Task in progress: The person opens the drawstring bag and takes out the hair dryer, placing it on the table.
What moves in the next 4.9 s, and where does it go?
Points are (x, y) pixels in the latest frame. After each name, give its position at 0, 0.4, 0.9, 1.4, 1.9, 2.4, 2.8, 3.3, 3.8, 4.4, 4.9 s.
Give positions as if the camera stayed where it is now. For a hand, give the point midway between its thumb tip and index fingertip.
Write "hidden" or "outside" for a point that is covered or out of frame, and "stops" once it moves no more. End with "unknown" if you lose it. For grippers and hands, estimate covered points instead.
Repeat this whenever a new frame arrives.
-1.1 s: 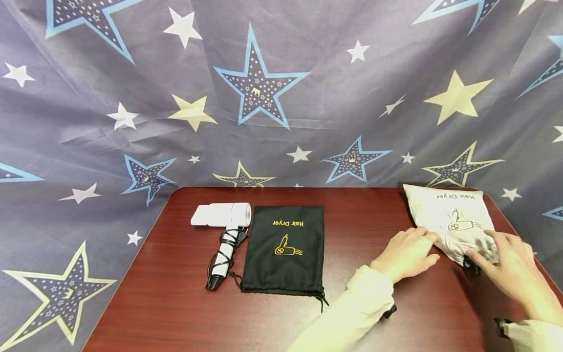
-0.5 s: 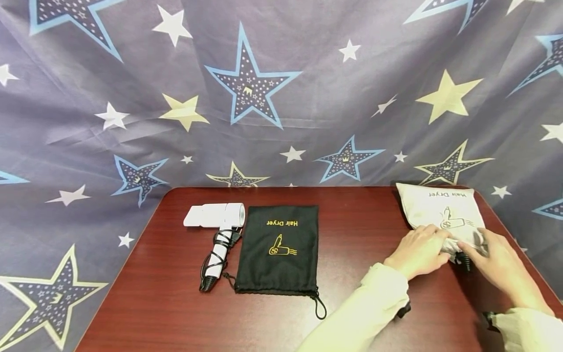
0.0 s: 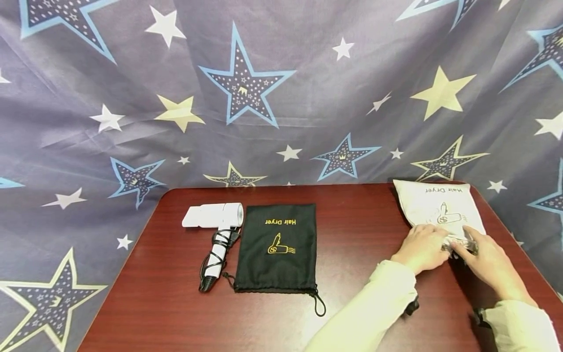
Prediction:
white drawstring hair dryer bag: (441, 213) (441, 213) (440, 212) (438, 213) (433, 213) (422, 214) (415, 213) (404, 214) (393, 213) (380, 212) (370, 212)
left hand: (439, 243) (435, 241) (432, 239) (430, 240) (422, 242) (411, 241) (404, 239) (394, 239) unknown
right hand: (447, 233) (448, 234) (447, 233) (446, 233) (440, 233) (428, 234) (421, 234) (409, 234) (399, 234) (386, 231) (375, 231)

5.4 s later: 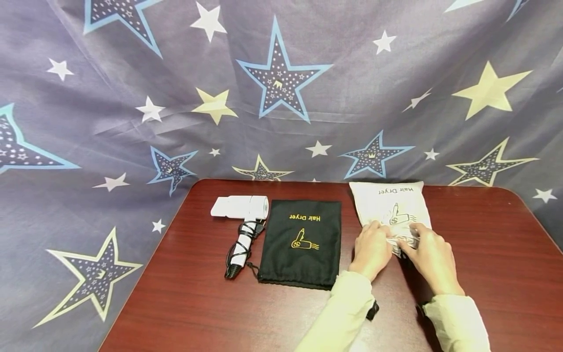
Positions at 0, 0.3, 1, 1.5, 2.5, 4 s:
white drawstring hair dryer bag: (391, 212) (387, 212) (380, 212) stops
left hand: (380, 239) (375, 240) (365, 238) (361, 238) (363, 241) (365, 242)
right hand: (397, 233) (392, 233) (382, 233) (378, 233) (389, 243) (390, 249)

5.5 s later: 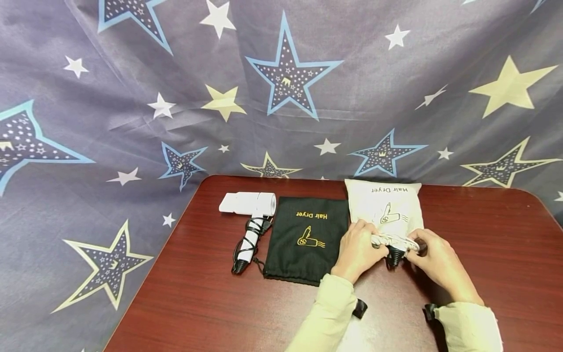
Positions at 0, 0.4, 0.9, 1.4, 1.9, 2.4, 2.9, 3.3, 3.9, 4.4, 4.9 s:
left hand: (371, 241) (368, 240) (369, 239) (366, 240) (365, 240) (367, 239) (366, 238) (364, 236) stops
right hand: (399, 249) (404, 249) (401, 248) (405, 249) (410, 248) (411, 248) (414, 248) (413, 247) (417, 246) stops

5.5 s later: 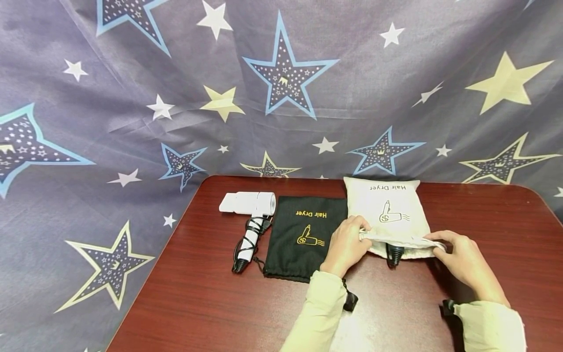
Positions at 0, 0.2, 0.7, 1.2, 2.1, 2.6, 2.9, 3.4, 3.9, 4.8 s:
left hand: (358, 234) (358, 234) (357, 235) (356, 234) (356, 236) (354, 236) (355, 237) (358, 238) (370, 242) (371, 248)
right hand: (420, 243) (420, 243) (420, 245) (421, 245) (417, 248) (422, 247) (425, 248) (426, 249) (413, 245) (395, 240)

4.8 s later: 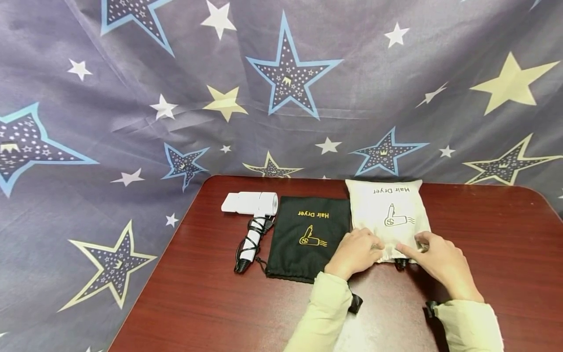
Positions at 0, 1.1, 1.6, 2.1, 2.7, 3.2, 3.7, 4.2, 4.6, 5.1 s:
white drawstring hair dryer bag: (391, 219) (391, 224) (391, 227) (389, 227) (389, 228) (389, 229) (390, 230) (389, 231) (389, 234) (389, 237)
dark hair dryer: (401, 264) (422, 268) hidden hidden hidden hidden hidden hidden hidden hidden
left hand: (374, 249) (384, 261) (370, 236) (355, 196) (356, 203) (353, 206) (352, 209) (350, 214) (349, 219) (348, 228)
right hand: (398, 240) (408, 243) (410, 243) (406, 240) (408, 240) (407, 239) (408, 236) stops

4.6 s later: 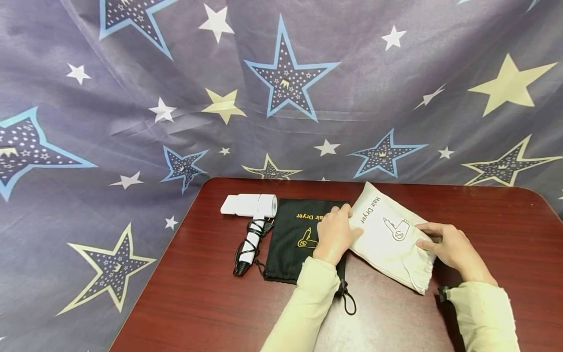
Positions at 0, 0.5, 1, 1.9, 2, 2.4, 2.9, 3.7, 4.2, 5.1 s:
left hand: (348, 221) (347, 230) (347, 231) (348, 226) (347, 225) (342, 221) (339, 218) (340, 223) (339, 224) (335, 222)
right hand: (407, 236) (405, 235) (405, 234) (404, 230) (403, 229) (420, 227) (437, 238) (424, 233) (424, 233) (434, 236)

